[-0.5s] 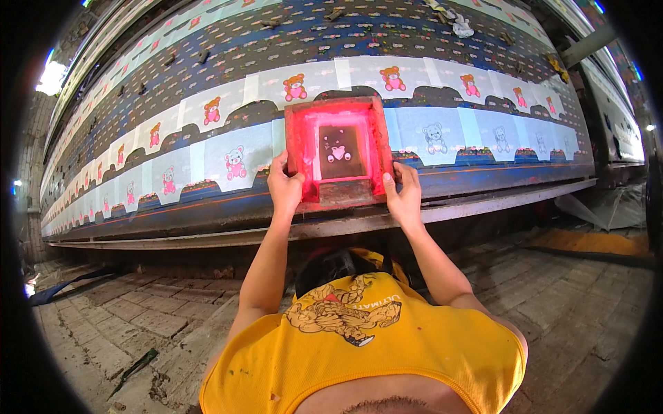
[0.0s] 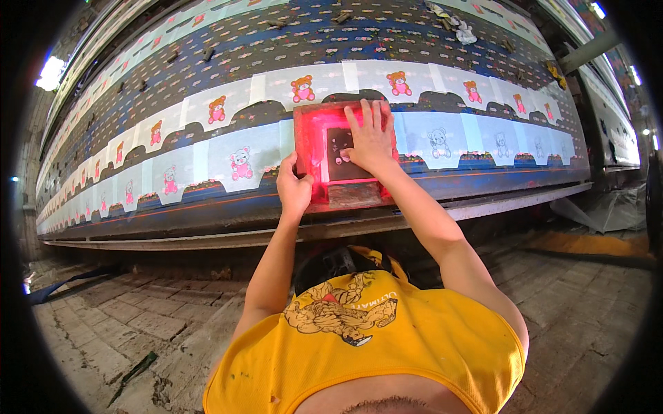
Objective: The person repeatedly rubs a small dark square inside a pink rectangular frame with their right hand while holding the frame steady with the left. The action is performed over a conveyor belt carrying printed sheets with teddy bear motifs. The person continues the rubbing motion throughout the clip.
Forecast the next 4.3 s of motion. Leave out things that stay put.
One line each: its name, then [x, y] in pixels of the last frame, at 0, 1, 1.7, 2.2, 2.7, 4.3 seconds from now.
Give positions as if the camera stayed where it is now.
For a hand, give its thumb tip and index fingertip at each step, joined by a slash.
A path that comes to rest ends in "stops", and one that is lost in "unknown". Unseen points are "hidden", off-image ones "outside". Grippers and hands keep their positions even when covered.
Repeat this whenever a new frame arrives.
right hand: [345, 152]/[351, 107] [354, 142]/[370, 101] [396, 118]/[400, 127] [388, 146]/[398, 135] [361, 193]/[355, 186] [361, 193]/[353, 186]

